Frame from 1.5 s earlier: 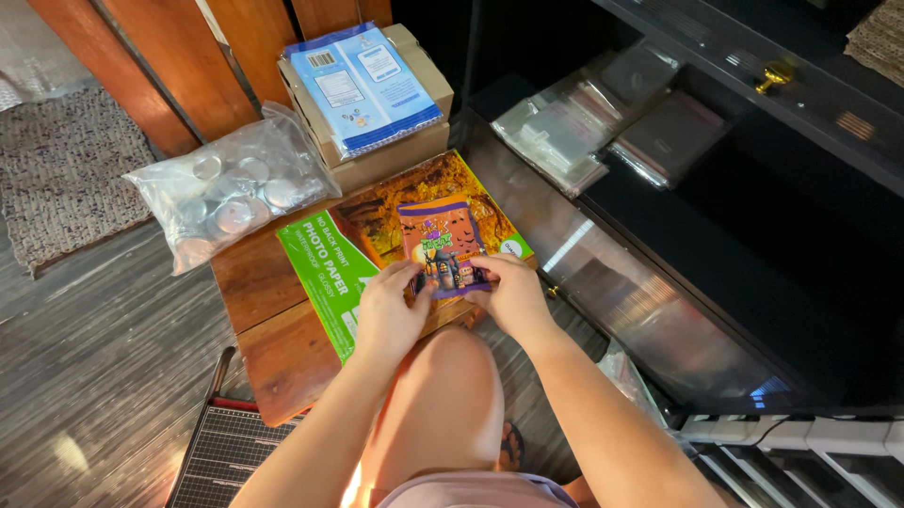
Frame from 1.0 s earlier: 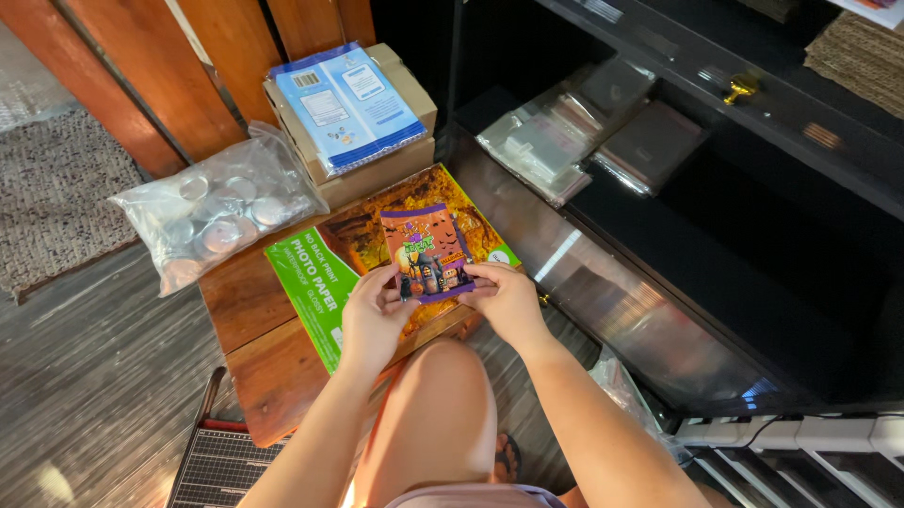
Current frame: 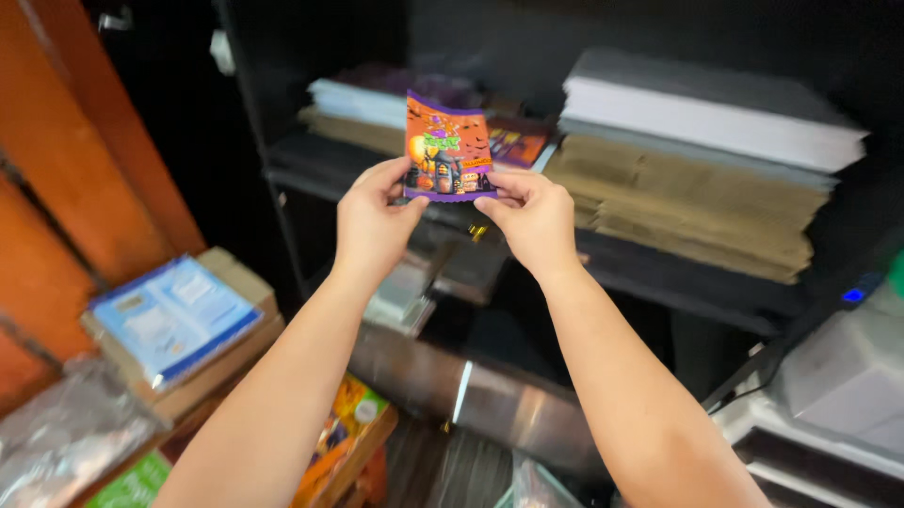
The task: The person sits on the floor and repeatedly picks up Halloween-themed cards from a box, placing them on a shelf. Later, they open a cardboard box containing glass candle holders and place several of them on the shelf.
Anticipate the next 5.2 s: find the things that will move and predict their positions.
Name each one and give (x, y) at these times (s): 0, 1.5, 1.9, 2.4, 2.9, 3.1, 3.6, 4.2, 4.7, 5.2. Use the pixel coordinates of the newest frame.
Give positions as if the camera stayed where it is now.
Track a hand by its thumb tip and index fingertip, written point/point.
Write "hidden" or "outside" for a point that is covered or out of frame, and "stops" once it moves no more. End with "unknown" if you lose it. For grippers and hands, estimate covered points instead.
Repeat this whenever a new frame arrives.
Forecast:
orange haunted-house Halloween packet: (448, 150) (515, 138) (515, 137) (515, 149) stops
purple ghost Halloween packet with orange edges: hidden hidden hidden hidden (300, 439) (300, 439) (297, 434) (290, 428) (324, 383) (414, 225)
left hand: (423, 201)/(407, 159) (482, 151)/(484, 143) (484, 153)/(483, 147) (431, 210)/(430, 192) (245, 394)/(247, 380) (216, 455)/(205, 443) (309, 500)/(273, 456) (294, 488)/(263, 445) (324, 446)/(293, 398) (401, 284)/(377, 238)
right hand: (479, 201)/(492, 173) (528, 160)/(529, 154) (529, 161)/(528, 155) (492, 180)/(489, 187) (335, 339)/(333, 338) (310, 393)/(307, 382) (325, 464)/(332, 417) (330, 462)/(329, 419) (361, 419)/(361, 381) (445, 275)/(456, 240)

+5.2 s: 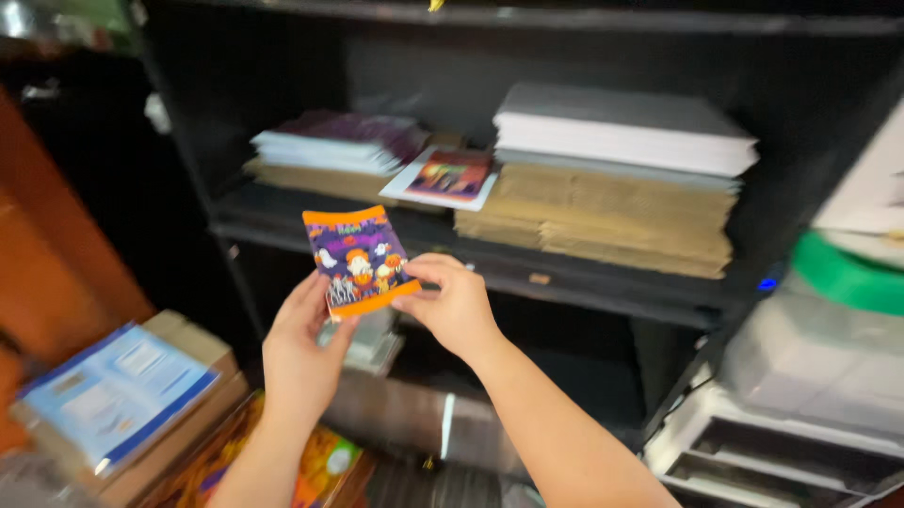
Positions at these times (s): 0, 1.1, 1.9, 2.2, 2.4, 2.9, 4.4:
purple ghost Halloween packet with orange edges: (360, 261) (468, 149) (465, 161) (462, 160) (461, 160) (466, 171) (466, 171)
left hand: (353, 318)/(325, 277) (446, 176)/(437, 156) (440, 187)/(427, 174) (441, 188)/(426, 177) (440, 189)/(426, 177) (383, 269)/(374, 250) outside
right hand: (396, 304)/(403, 270) (471, 182)/(478, 173) (467, 187)/(475, 176) (468, 187)/(473, 177) (469, 188)/(471, 179) (441, 227)/(444, 222) outside/(300, 475)

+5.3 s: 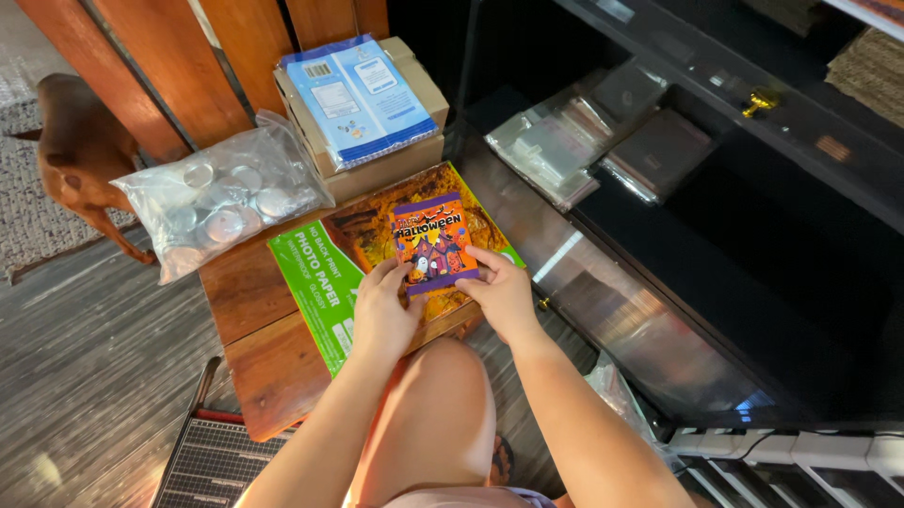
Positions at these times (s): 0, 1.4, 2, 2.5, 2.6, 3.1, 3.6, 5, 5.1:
orange Halloween-lettered packet with purple edges: (435, 244) outside outside outside outside outside outside hidden hidden
left hand: (424, 298)/(409, 267) (726, 79)/(734, 26) outside outside outside outside outside (422, 302)/(412, 273) (425, 302)/(414, 274)
right hand: (455, 285)/(468, 247) (800, 90)/(868, 37) outside outside outside outside outside (461, 283)/(467, 256) (463, 285)/(466, 259)

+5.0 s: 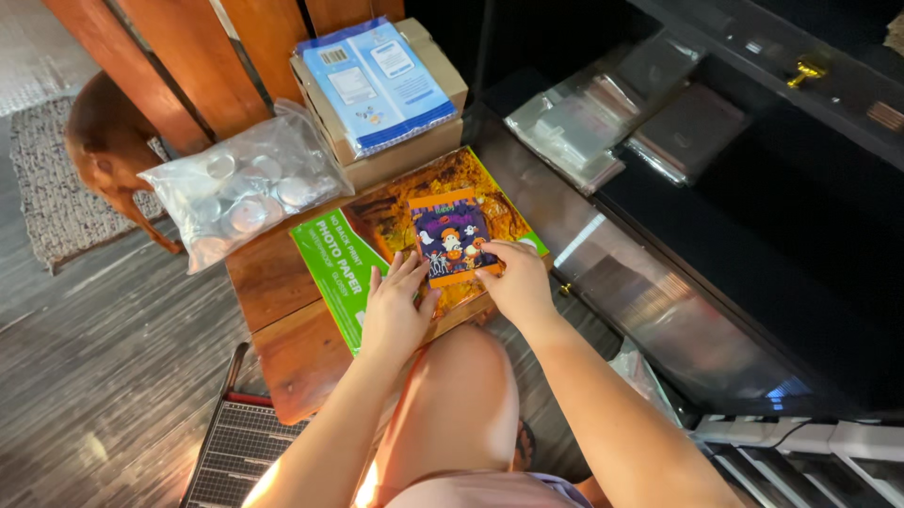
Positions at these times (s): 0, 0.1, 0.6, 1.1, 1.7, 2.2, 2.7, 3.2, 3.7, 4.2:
purple ghost Halloween packet with orange edges: (453, 237) (450, 239) (452, 240) (457, 237) (513, 223) outside outside outside outside outside
left hand: (437, 292)/(427, 264) (441, 293)/(430, 265) (443, 295)/(430, 268) (448, 285)/(430, 252) (489, 276)/(476, 242) (740, 30)/outside outside outside outside outside
right hand: (477, 273)/(483, 247) (479, 275)/(481, 249) (489, 265)/(487, 245) (490, 266)/(500, 242) (534, 277)/(551, 238) (805, 39)/outside outside outside outside outside

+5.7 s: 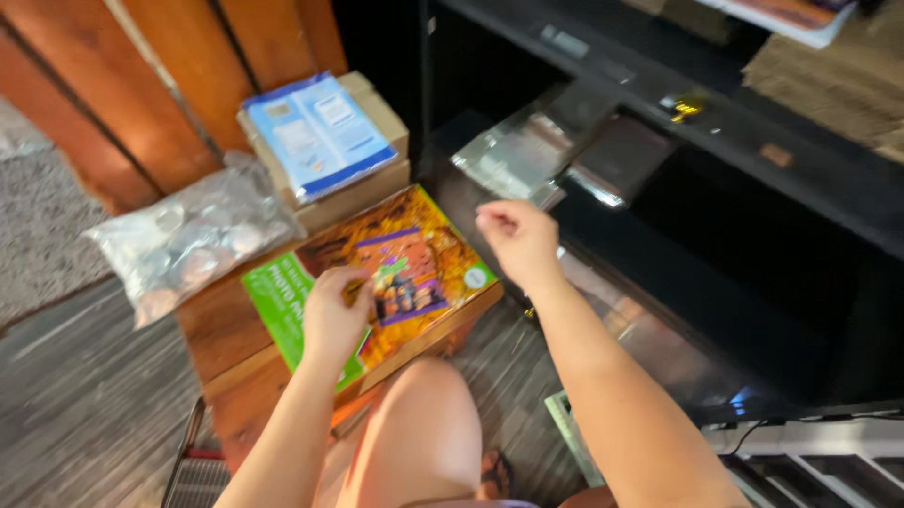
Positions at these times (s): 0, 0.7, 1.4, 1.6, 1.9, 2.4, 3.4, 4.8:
orange haunted-house Halloween packet: (403, 275) (391, 276) (394, 275) (398, 277) (403, 275) (519, 143) outside outside
left hand: (370, 285)/(367, 276) (391, 331)/(377, 301) (389, 328)/(381, 298) (389, 327)/(376, 296) (395, 323)/(380, 295) (467, 222)/(455, 175) outside outside
right hand: (478, 220)/(480, 211) (418, 319)/(425, 286) (425, 317)/(437, 281) (426, 319)/(438, 283) (429, 318)/(441, 281) (526, 214)/(550, 172) outside outside

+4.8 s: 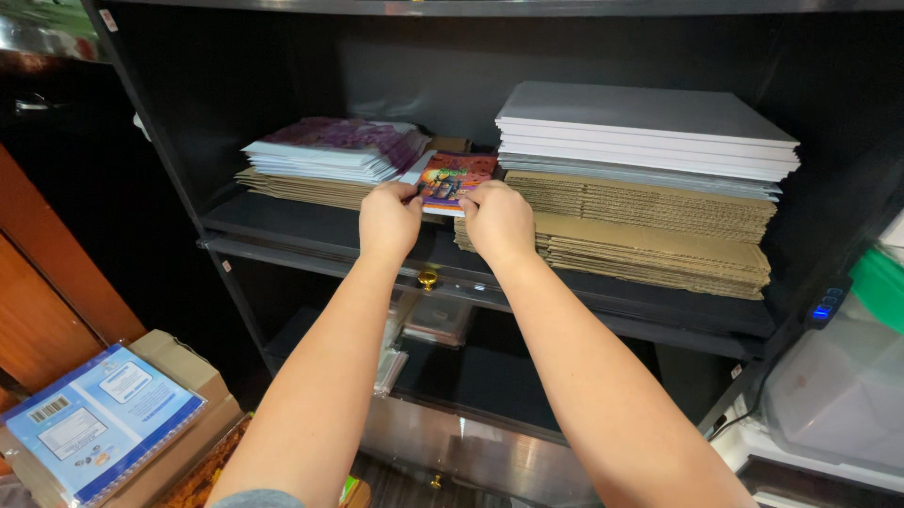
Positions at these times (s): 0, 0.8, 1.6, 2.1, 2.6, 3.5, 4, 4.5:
orange haunted-house Halloween packet: (455, 182) (436, 196) stops
blue printed packets in clear sleeve: (102, 422) (102, 422) (102, 422) (92, 427) (114, 441) (257, 257) (411, 152) (439, 142)
left hand: (418, 199)/(415, 188) (363, 295)/(362, 280) outside outside outside (170, 348)/(156, 329) (345, 188)/(339, 182) (368, 159)/(365, 157)
right hand: (463, 204)/(463, 200) (462, 228)/(455, 222) (190, 429)/(221, 385) (174, 418)/(196, 396) (191, 447)/(209, 425) (340, 323)/(350, 295) (462, 199)/(471, 181) (474, 182)/(487, 172)

